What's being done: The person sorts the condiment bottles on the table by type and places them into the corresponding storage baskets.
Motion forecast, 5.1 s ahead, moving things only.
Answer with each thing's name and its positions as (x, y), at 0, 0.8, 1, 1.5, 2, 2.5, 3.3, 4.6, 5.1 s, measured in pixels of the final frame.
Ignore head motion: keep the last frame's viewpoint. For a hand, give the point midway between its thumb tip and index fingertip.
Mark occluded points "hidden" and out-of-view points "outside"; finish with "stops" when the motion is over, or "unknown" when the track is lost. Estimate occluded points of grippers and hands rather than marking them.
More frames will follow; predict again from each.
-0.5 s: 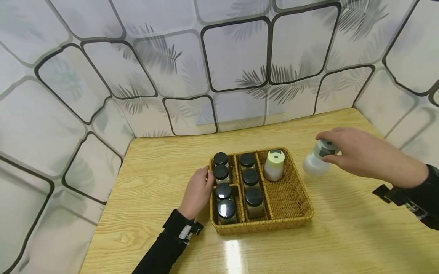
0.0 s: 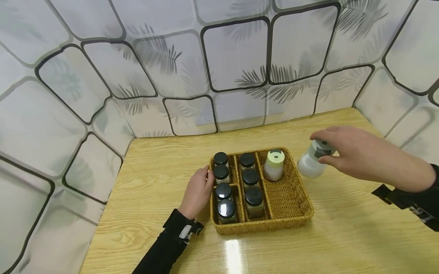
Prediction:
white shaker bottle with gray-green lid: (314, 160) (295, 169) (290, 174) (285, 183) (285, 186) stops
right hand: (313, 150) (294, 162) (289, 166) (283, 176) (284, 178) (283, 179) (281, 184) (285, 163) (293, 160)

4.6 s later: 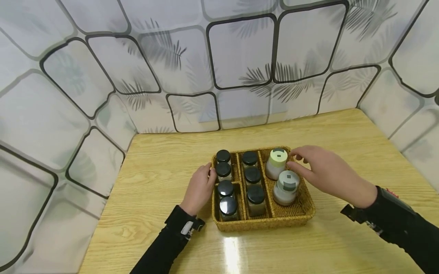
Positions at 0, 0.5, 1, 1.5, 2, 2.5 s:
white shaker bottle with gray-green lid: (286, 188) (286, 188) (286, 188) (286, 188) (284, 182) (282, 175)
woven wicker basket with compartments: (263, 190) (263, 190) (263, 190) (263, 190) (262, 183) (260, 176)
left hand: (215, 171) (215, 172) (214, 165) (215, 165) (214, 160) (214, 154)
right hand: (288, 163) (297, 160) (293, 163) (293, 161) (291, 155) (289, 149)

